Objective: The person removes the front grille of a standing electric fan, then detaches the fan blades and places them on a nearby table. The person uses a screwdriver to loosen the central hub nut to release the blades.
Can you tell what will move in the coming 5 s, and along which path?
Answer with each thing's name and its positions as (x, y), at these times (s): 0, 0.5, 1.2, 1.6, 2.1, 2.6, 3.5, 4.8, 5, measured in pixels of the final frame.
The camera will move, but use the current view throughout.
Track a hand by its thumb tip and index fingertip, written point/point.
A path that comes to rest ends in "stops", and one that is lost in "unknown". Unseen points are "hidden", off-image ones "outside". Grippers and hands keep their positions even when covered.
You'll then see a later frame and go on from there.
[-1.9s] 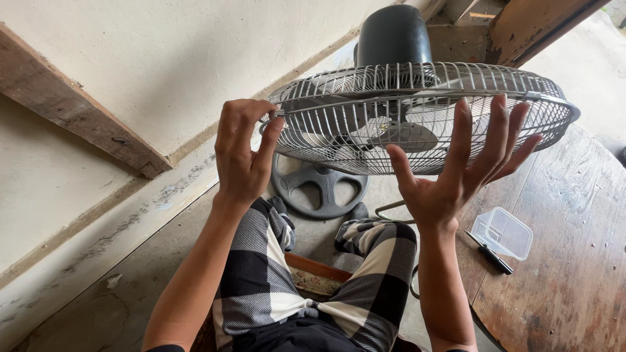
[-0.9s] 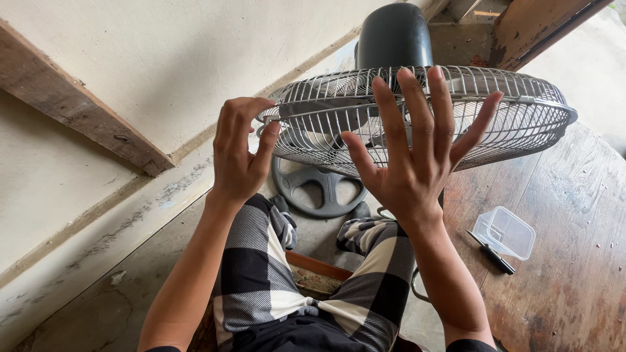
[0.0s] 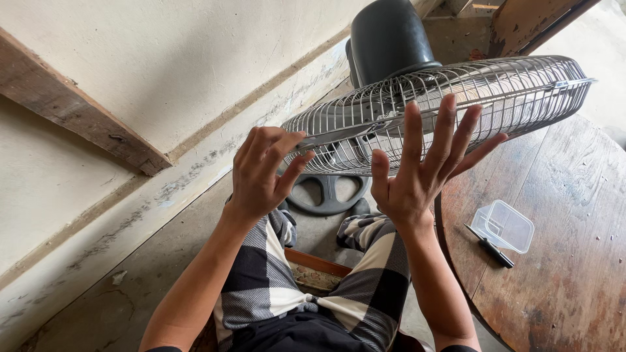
round wire front fan grille: (435, 134) (444, 134) (441, 133) (427, 132) (416, 133) (409, 131) (388, 128) (379, 125) (377, 125)
left hand: (312, 158)/(303, 136) (324, 167)/(317, 148) (317, 157)/(309, 140) (301, 135)/(294, 119) (299, 123)/(291, 94) (357, 153)/(332, 79) (321, 120)/(298, 41) (377, 129)/(372, 43) (368, 128)/(362, 40)
right hand: (379, 149)/(412, 108) (385, 159)/(422, 123) (366, 163)/(401, 134) (367, 156)/(388, 131) (368, 153)/(403, 123) (388, 148)/(445, 109) (407, 145)/(512, 97) (410, 161)/(500, 115) (410, 164)/(500, 121)

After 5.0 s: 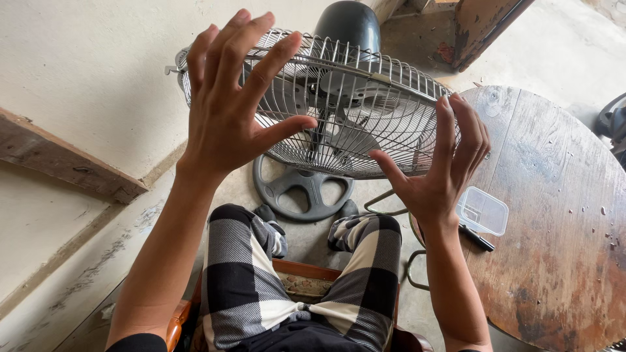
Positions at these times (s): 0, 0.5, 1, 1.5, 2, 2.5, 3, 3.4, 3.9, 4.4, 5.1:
round wire front fan grille: (326, 123) (321, 127) (319, 127) (320, 132) (323, 131) (321, 127) (320, 127) (315, 127) (312, 128) (314, 122) (311, 131)
left hand: (315, 127)/(293, 44) (274, 125)/(236, 46) (248, 127)/(203, 72) (199, 129)/(164, 93) (192, 126)/(182, 97) (193, 122)/(179, 100) (184, 115)/(185, 99) (172, 106)/(176, 97) (165, 110)/(176, 106) (165, 97)/(173, 92) (161, 91)/(176, 95)
right hand: (368, 156)/(440, 104) (384, 163)/(458, 124) (397, 169)/(458, 148) (414, 185)/(466, 178) (447, 190)/(471, 169) (440, 186)/(470, 171) (439, 191)/(466, 180) (435, 198)/(461, 185) (432, 200)/(460, 186) (442, 192)/(459, 183) (431, 197)/(446, 183)

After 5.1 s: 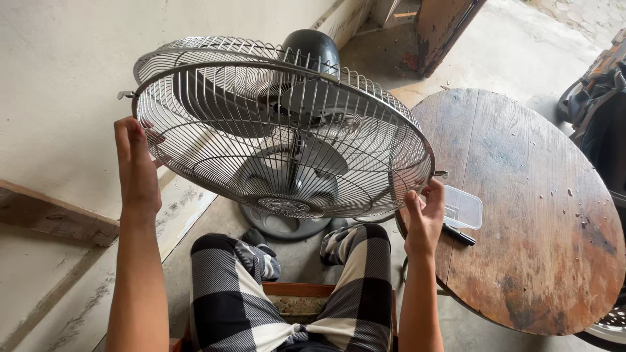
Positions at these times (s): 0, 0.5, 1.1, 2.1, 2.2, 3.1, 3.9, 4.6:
round wire front fan grille: (284, 145) (286, 148) (290, 146) (297, 154) (298, 154) (298, 146) stops
left hand: (129, 125)/(147, 126) (118, 116)/(149, 122) (170, 100)/(149, 81) (271, 126)/(227, 78) (274, 143)/(230, 85) (259, 156)/(221, 75) (256, 161)/(217, 93) (243, 155)/(214, 74)
right hand: (407, 194)/(420, 178) (420, 177)/(427, 160) (398, 141)/(414, 142) (424, 125)/(425, 133) (424, 125)/(425, 134) (417, 123)/(421, 140) (418, 149)/(417, 168) (418, 144)/(414, 171)

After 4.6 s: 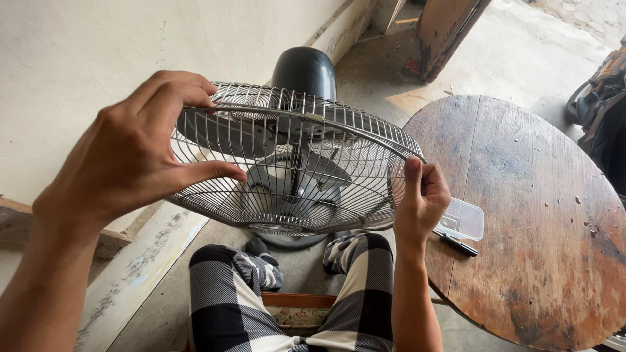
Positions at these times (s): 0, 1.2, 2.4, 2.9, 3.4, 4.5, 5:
round wire front fan grille: (289, 171) (297, 221) (276, 321) (342, 295) (422, 301) (577, 248) (562, 208)
standing fan with black motor and rear grille: (300, 110) (284, 106) stops
left hand: (235, 180)/(204, 103) (243, 246)/(210, 194) outside outside/(221, 341) outside/(282, 263) (463, 211)/(473, 204) (476, 170)/(488, 160)
right hand: (414, 163)/(412, 189) (439, 197)/(437, 214) (442, 324)/(427, 286) (490, 348)/(494, 308) outside outside (622, 310)/outside

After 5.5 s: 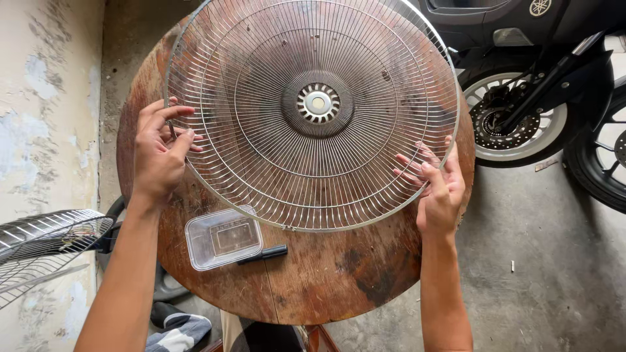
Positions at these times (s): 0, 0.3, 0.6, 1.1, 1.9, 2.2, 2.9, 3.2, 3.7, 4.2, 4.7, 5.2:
standing fan with black motor and rear grille: (29, 249) (29, 249) (29, 249) (29, 249) (29, 249) (29, 249) outside outside outside outside outside outside
left hand: (191, 131)/(192, 110) (197, 129)/(197, 110) (204, 141)/(193, 124) (210, 202)/(211, 178) outside outside outside outside outside outside outside outside
right hand: (427, 164)/(448, 131) (430, 164)/(449, 136) (430, 171)/(462, 149) (324, 228)/(335, 204) (150, 322)/(136, 286) outside outside outside outside outside outside outside

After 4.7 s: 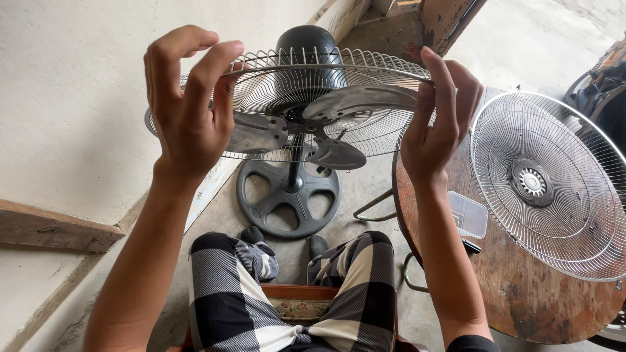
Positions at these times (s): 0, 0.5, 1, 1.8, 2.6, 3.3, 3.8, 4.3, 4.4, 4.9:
metal three-blade fan propeller: (302, 125) (302, 125) (302, 125) (314, 129) (312, 128) (312, 128) (312, 129) (311, 129) (310, 130) (310, 140)
left hand: (241, 63)/(236, 47) (263, 122)/(244, 98) (287, 147)/(283, 125) (311, 135)/(302, 122) (312, 133)/(303, 125) (311, 136)/(302, 126) (302, 135)/(303, 124) (301, 135)/(304, 125) (301, 134)/(309, 121) (303, 142)/(307, 133)
right hand: (427, 82)/(427, 57) (391, 112)/(435, 88) (353, 141)/(375, 111) (332, 138)/(337, 126) (323, 135)/(325, 126) (323, 136)/(325, 128) (323, 138)/(325, 132) (322, 139)/(325, 134) (322, 140)/(324, 134) (322, 145)/(321, 140)

